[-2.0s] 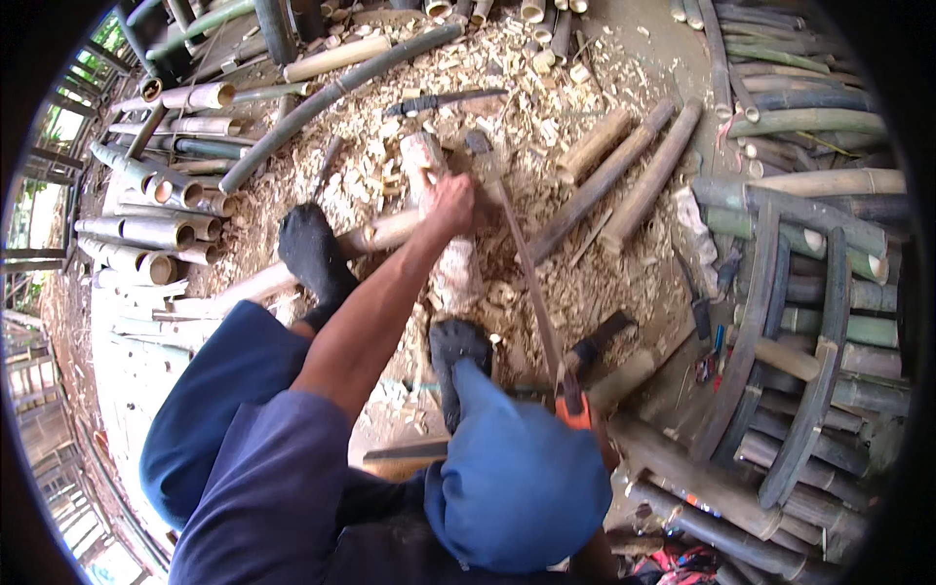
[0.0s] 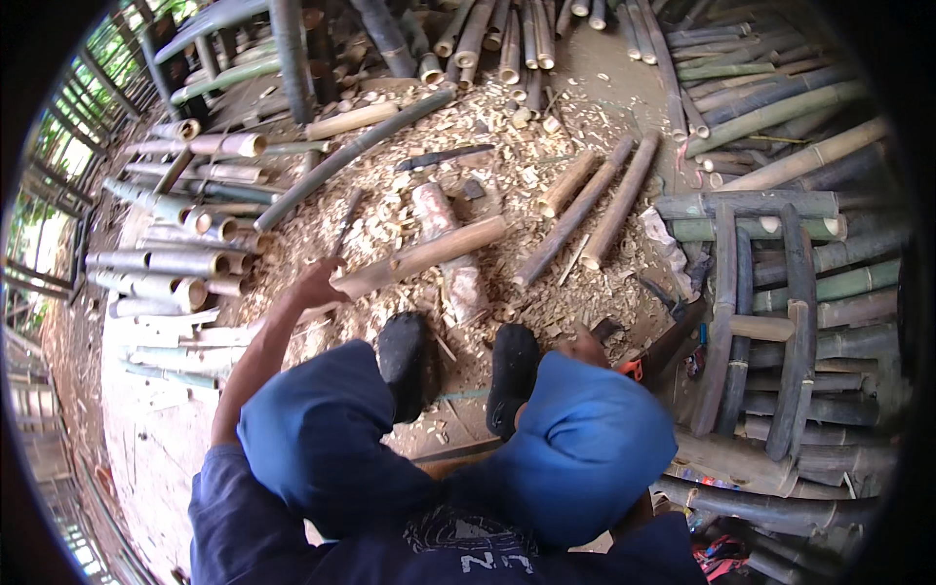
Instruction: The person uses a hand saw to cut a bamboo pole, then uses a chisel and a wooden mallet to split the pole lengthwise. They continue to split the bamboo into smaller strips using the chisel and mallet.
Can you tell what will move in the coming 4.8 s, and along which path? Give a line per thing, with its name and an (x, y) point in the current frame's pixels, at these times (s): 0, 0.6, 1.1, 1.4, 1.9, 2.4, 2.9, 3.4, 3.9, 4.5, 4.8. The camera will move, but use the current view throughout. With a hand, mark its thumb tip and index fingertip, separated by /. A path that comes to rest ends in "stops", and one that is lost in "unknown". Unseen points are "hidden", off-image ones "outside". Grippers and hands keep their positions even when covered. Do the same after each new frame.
tan bamboo pole: (373, 275) (360, 151) (437, 191) (466, 253) (461, 271) stops
short reddish wooden block: (450, 256) (450, 256) (479, 232) (447, 234) stops
metal chisel: (347, 224) (347, 224) (347, 224) (347, 224) (347, 224) (324, 197) (281, 270) (243, 354) (219, 436) (376, 132) (416, 159)
thick green bamboo mallet: hidden hidden hidden hidden hidden hidden (661, 545) (635, 535) (610, 524) (626, 292) (560, 259)
left hand: (351, 297)/(347, 261) (364, 181)/(351, 147) (453, 187)/(433, 193) (475, 274)/(463, 274) (356, 206)/(335, 190) (338, 207)/(333, 192) (277, 310)/(273, 304) (253, 314)/(252, 307) (205, 385)/(208, 391) (403, 101)/(403, 109) (457, 156)/(446, 162)
right hand: (566, 342)/(582, 324) (528, 259)/(551, 234) (501, 278)/(509, 225) (506, 265)/(491, 214) (478, 302)/(491, 291) (467, 327)/(487, 312) (600, 476)/(618, 478) (553, 430)/(582, 426) (589, 500)/(608, 478) (627, 371)/(632, 343) (553, 295)/(577, 273)

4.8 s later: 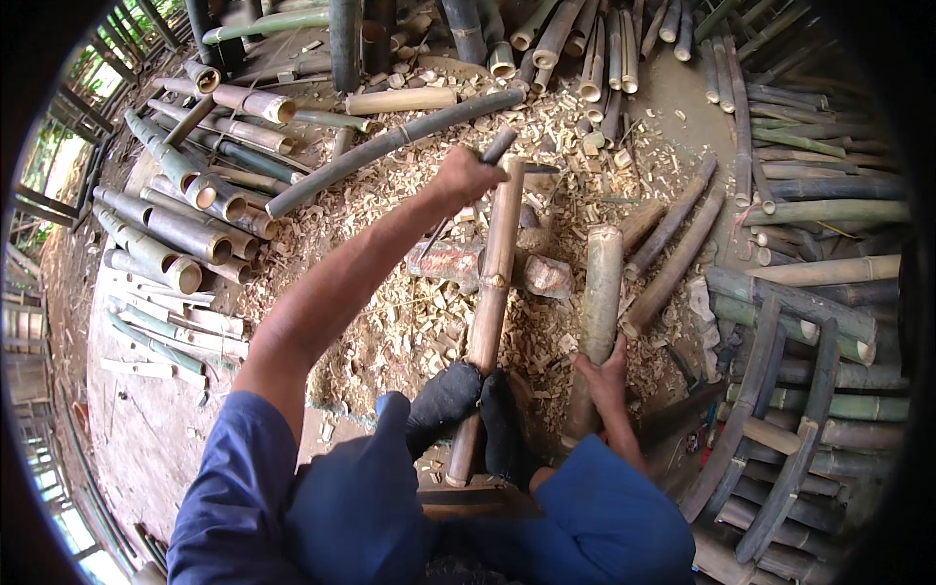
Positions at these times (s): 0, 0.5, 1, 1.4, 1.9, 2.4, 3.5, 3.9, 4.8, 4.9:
metal chisel: (471, 184) (503, 214) (546, 201) (500, 127) (556, 228) (557, 232) (547, 230) (547, 232) (547, 236) (536, 229)
thick green bamboo mallet: (598, 322) (588, 327) (580, 324) (582, 326) (632, 306) (632, 310) (726, 280) (717, 278) (714, 201) (817, 203)
left hand: (511, 178)/(496, 180) (518, 225)/(492, 212) (582, 194)/(571, 194) (454, 93)/(457, 104) (597, 226)/(585, 230) (596, 231)/(584, 236) (587, 231)/(584, 230) (589, 231)/(586, 232) (566, 224)/(569, 226) (560, 220)/(564, 223)
right hand: (579, 355)/(607, 333) (563, 350)/(599, 337) (556, 356)/(594, 341) (559, 356)/(596, 340) (605, 350)/(629, 312) (607, 361)/(627, 321) (692, 339)/(714, 290) (681, 343)/(708, 288) (717, 291)/(750, 203) (791, 243)/(816, 177)

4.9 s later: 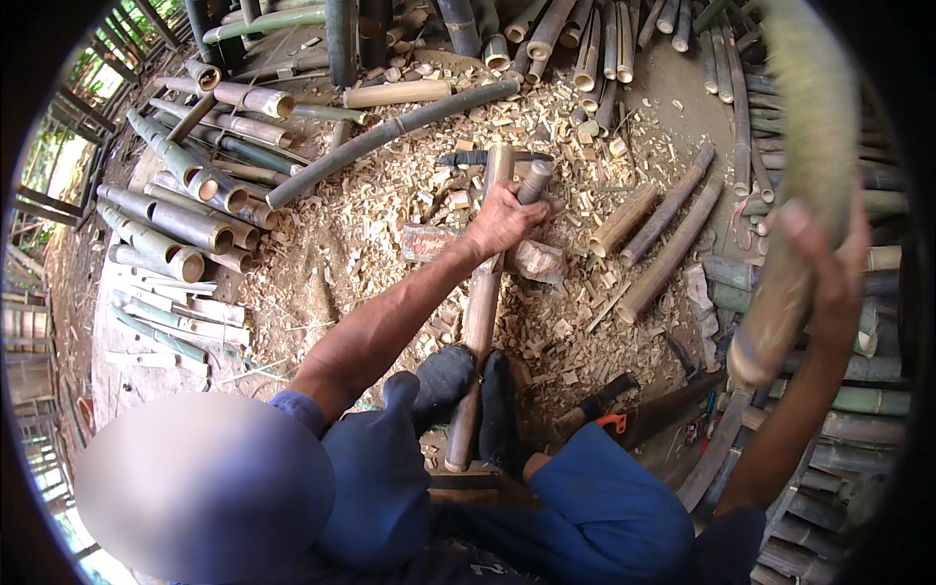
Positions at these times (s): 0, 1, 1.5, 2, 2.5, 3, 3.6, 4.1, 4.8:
metal chisel: (521, 211) (517, 243) (513, 326) (581, 179) (564, 234) (564, 240) (559, 239) (560, 242) (568, 243)
thick green bamboo mallet: (807, 183) (700, 146) (686, 288) (679, 308) (674, 306) (674, 305) (695, 300) (693, 297) (725, 263)
left hand: (553, 207)/(558, 210) (540, 268)/(534, 273) (536, 325)/(533, 322) (605, 224)/(600, 195) (614, 246)/(590, 250) (611, 257)/(588, 261) (598, 255)/(580, 264) stops
right hand: (777, 219)/(806, 157) (703, 232)/(732, 161) (659, 321)/(686, 290) (652, 341)/(677, 310) (642, 343)/(667, 310) (644, 341)/(668, 310) (662, 341)/(692, 305) (660, 339)/(694, 301) (683, 298)/(715, 259)

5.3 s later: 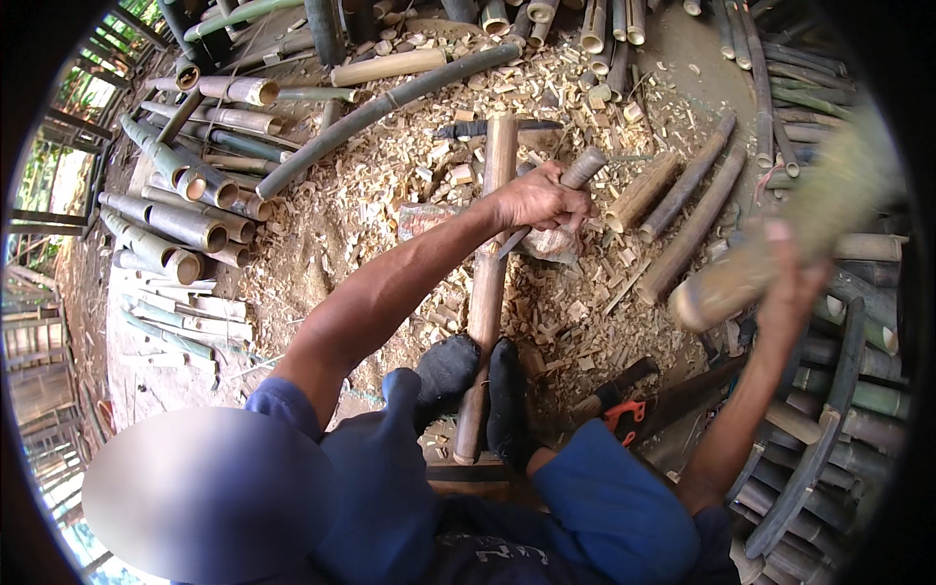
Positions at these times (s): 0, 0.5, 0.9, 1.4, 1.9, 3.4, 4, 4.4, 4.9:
metal chisel: (553, 200) (549, 200) (547, 198) (576, 257) (550, 141) (551, 143) (553, 151) (550, 154) (580, 171)
thick green bamboo mallet: (797, 227) (804, 194) (754, 157) (772, 225) (708, 222) (729, 197) (692, 130) (663, 143) (759, 152)
left hand: (583, 221)/(572, 225) (582, 212)/(569, 219) (583, 198)/(570, 206) (619, 258)/(599, 260) (600, 139)/(588, 152) (598, 149)/(575, 162) (595, 157)/(596, 165) (588, 158)/(584, 170) (602, 174)/(594, 177)
right hand: (753, 230)/(780, 200) (765, 195)/(781, 166) (730, 214)/(759, 162) (742, 276)/(767, 232) (684, 271)/(708, 224) (712, 248)/(728, 207) (684, 186)/(720, 135) (661, 212)/(691, 146) (733, 194)/(758, 157)

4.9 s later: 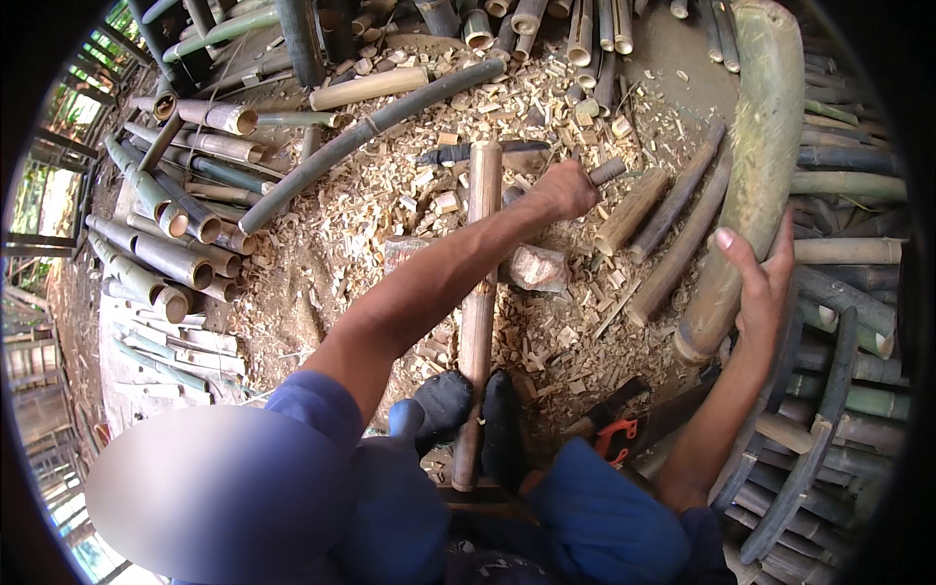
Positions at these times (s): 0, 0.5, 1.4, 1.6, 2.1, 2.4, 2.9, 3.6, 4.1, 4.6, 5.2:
metal chisel: (567, 193) (595, 218) (547, 134) (540, 131) (536, 133) (572, 156) (546, 216) (527, 272) (529, 279) (516, 293) (530, 197)
thick green bamboo mallet: (758, 183) (734, 249) (716, 157) (674, 144) (701, 154) (744, 181) (712, 253) (692, 275) (699, 271) (622, 239) (633, 193)
left hand: (591, 196)/(582, 199) (631, 233)/(609, 240) (596, 140)/(577, 150) (590, 132)/(574, 143) (573, 130)/(568, 144) (597, 163)/(583, 168) (591, 233)/(582, 242) (566, 281)/(551, 298) (566, 289)/(554, 305) (557, 298)/(548, 308) (572, 207)/(570, 209)
right hand: (729, 230)/(756, 185) (706, 291)/(732, 250) (684, 200)/(723, 154) (669, 203)/(703, 145) (684, 208)/(722, 154) (713, 216)/(740, 179) (682, 295)/(712, 251) (662, 316)/(694, 268) (672, 316)/(704, 265) (631, 327)/(664, 231) (652, 253)/(693, 179)

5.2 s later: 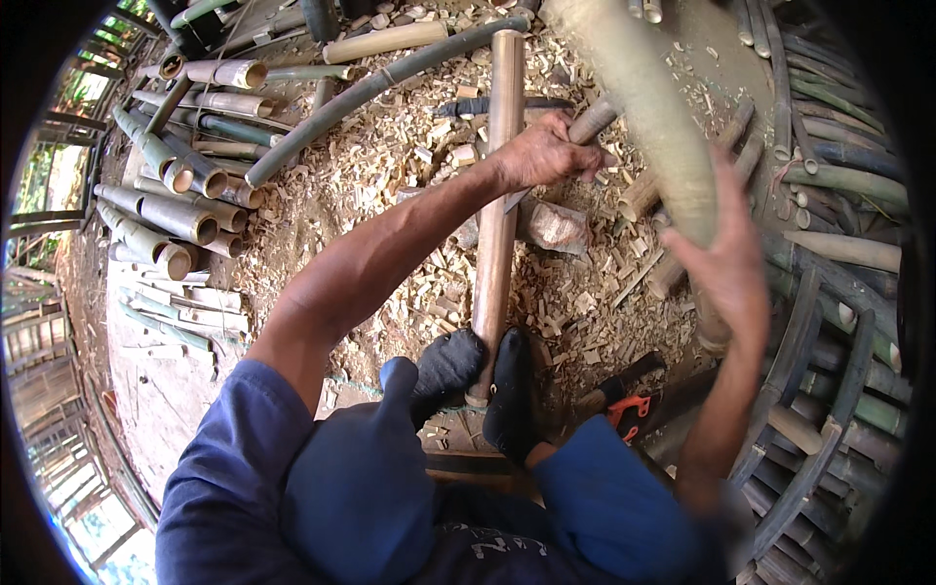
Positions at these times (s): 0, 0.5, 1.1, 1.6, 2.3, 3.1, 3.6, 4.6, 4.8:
metal chisel: (562, 152) (593, 213) (592, 257) (554, 229) (550, 242) (577, 331) (554, 297) (547, 308) (552, 309)
thick green bamboo mallet: (673, 154) (763, 234) (697, 244) (704, 245) (671, 186) (765, 285) (746, 306) (658, 282) (772, 298)
left hand: (606, 165)/(603, 168) (621, 235)/(611, 234) (621, 285)/(606, 284) (598, 246)/(583, 260) (588, 261)/(573, 272) (592, 317)/(581, 315) (602, 305)/(584, 323) (577, 330)/(566, 339) (578, 330)/(569, 338)
right hand: (691, 218)/(736, 147) (723, 291)/(764, 241) (673, 320)/(726, 248) (673, 314)/(724, 244) (680, 311)/(733, 195) (717, 339)/(777, 293) (705, 355)/(754, 311) (664, 370)/(709, 282) (690, 385)/(731, 310)

